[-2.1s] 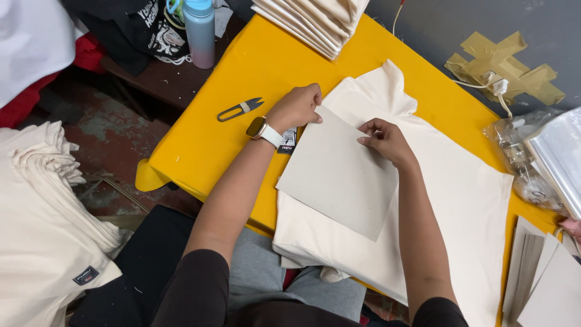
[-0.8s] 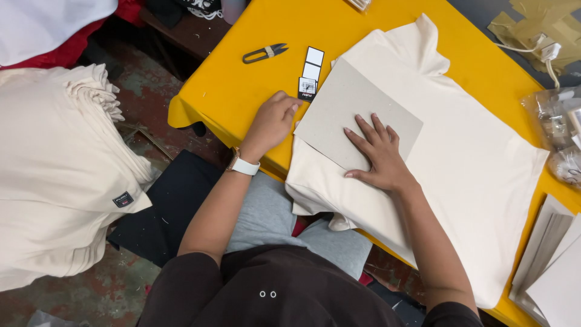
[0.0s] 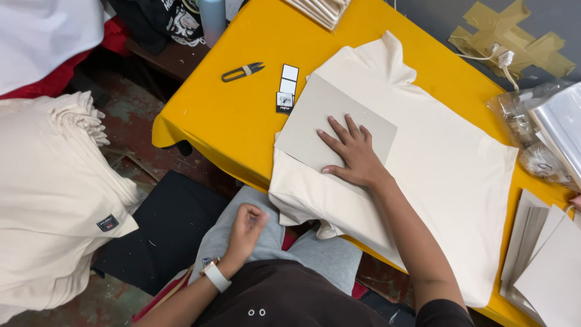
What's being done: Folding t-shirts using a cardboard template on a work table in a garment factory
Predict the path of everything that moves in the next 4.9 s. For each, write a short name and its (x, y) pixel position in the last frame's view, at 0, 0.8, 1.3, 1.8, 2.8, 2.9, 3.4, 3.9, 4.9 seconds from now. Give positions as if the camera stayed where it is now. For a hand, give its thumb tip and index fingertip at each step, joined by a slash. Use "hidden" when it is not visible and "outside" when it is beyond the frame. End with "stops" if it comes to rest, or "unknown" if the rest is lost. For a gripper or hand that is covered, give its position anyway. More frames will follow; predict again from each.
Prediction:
grey cardboard template: (336, 130) (344, 138) (364, 117) (382, 120) stops
cream t-shirt with hang tag: (418, 168) (410, 173) (416, 162) (405, 160) (390, 149) (392, 151) (409, 150) (405, 154) (415, 161)
left hand: (266, 215)/(259, 211) (306, 248)/(306, 233) (357, 107)/(344, 113) (346, 107)/(332, 107) (338, 106)/(324, 106) (337, 105)/(323, 105) (348, 104)/(336, 106) (356, 101)/(352, 108) (326, 129)/(328, 117)
right hand: (319, 173)/(318, 132) (325, 170)/(320, 135) (349, 141)/(350, 130) (402, 278)/(429, 260) (499, 232)/(510, 237) (505, 233)/(519, 238) (379, 148)/(376, 140) (377, 117)/(369, 105) (356, 123)/(354, 103)

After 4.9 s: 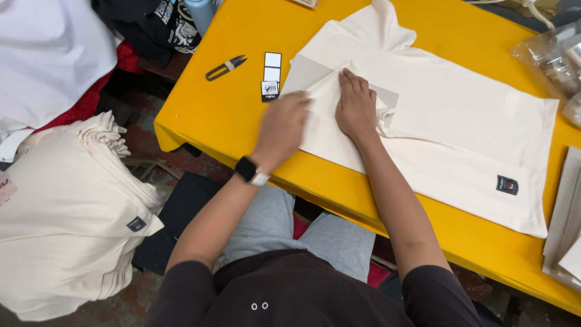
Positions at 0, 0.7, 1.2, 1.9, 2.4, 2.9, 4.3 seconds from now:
cream t-shirt with hang tag: (418, 127) (400, 120) (391, 136) (402, 143) (397, 138) (399, 137) (396, 134)
left hand: (303, 106)/(306, 94) (330, 99)/(334, 78) (326, 88)/(327, 75) (349, 101)/(346, 71) (352, 106)/(344, 74) (355, 108)/(348, 74) (329, 97)/(332, 79)
right hand: (345, 96)/(340, 76) (369, 16)/(372, 14) (304, 160)/(321, 161) (305, 167)/(318, 162) (529, 132)/(521, 137) (533, 176)/(534, 162) (400, 107)/(414, 86)

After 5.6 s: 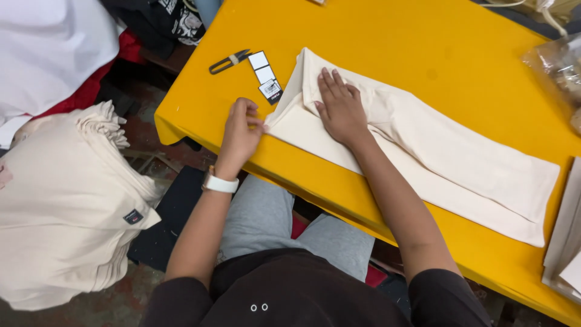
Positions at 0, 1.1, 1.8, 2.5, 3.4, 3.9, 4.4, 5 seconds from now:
cream t-shirt with hang tag: (409, 150) (389, 143) (313, 107) (382, 150) (378, 143) stops
left hand: (266, 124)/(256, 105) (345, 111)/(356, 95) (316, 93)/(319, 75) (354, 94)/(360, 90) (370, 96)/(373, 75) (397, 156)/(402, 125) (396, 155)/(402, 125) (360, 88)/(344, 90)
right hand: (316, 102)/(319, 77) (521, 191)/(549, 204) (389, 70)/(390, 69) (444, 194)/(445, 192) (429, 99)/(433, 98) (435, 115)/(434, 108) (428, 108)/(433, 101) (431, 103)/(434, 99)

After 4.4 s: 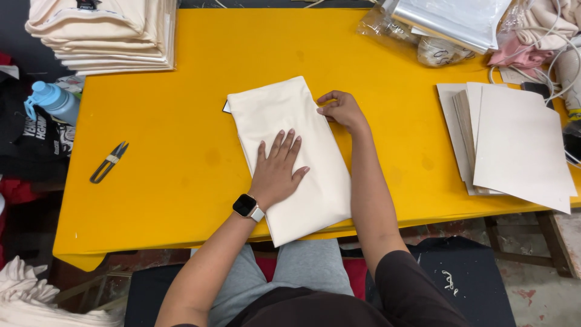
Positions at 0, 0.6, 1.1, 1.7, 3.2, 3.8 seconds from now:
cream t-shirt with hang tag: (292, 159) (294, 159) (292, 160) (326, 73) (308, 153) (306, 154)
left hand: (308, 168)/(300, 139) (250, 125)/(239, 132) (240, 120)/(238, 119) (260, 90)/(238, 89) (304, 199)/(304, 196) (355, 193)/(352, 185)
right hand: (318, 110)/(320, 101) (316, 106)/(317, 101) (322, 106)/(321, 106) (403, 60)/(428, 47) (302, 178)/(316, 172) (354, 180)/(354, 177)

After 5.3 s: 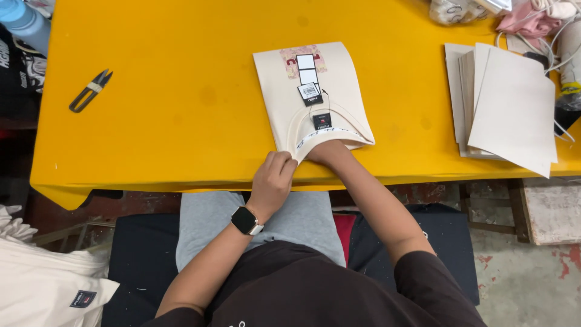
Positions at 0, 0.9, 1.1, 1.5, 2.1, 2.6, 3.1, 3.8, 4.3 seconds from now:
cream t-shirt with hang tag: (313, 100) (316, 97) (316, 98) (315, 97) (321, 115) outside outside outside outside
cream t-shirt with hang tag: (41, 295) (41, 295) (41, 295) (41, 295) (41, 295) (41, 295) (41, 295) (41, 295) outside
left hand: (291, 160)/(295, 160) (286, 165)/(289, 165) (288, 163)/(288, 169) (302, 169)/(301, 154) (309, 114)/(297, 74) (156, 23)/(152, 12) (170, 37)/(167, 35) (177, 123)/(169, 108) outside
right hand: (295, 138)/(295, 132) (306, 166)/(297, 157) (292, 143)/(299, 139) (317, 196)/(308, 180) (330, 140)/(347, 123) outside outside (201, 109)/(187, 92) (199, 121)/(187, 108)

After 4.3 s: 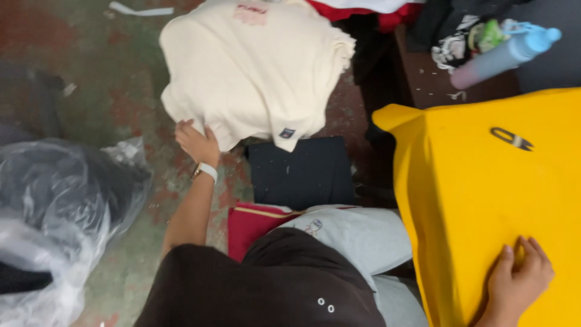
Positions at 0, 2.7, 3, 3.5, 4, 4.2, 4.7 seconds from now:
cream t-shirt with hang tag: (250, 73) outside outside outside outside outside outside
right hand: (509, 250)/(524, 240) outside outside outside outside outside outside

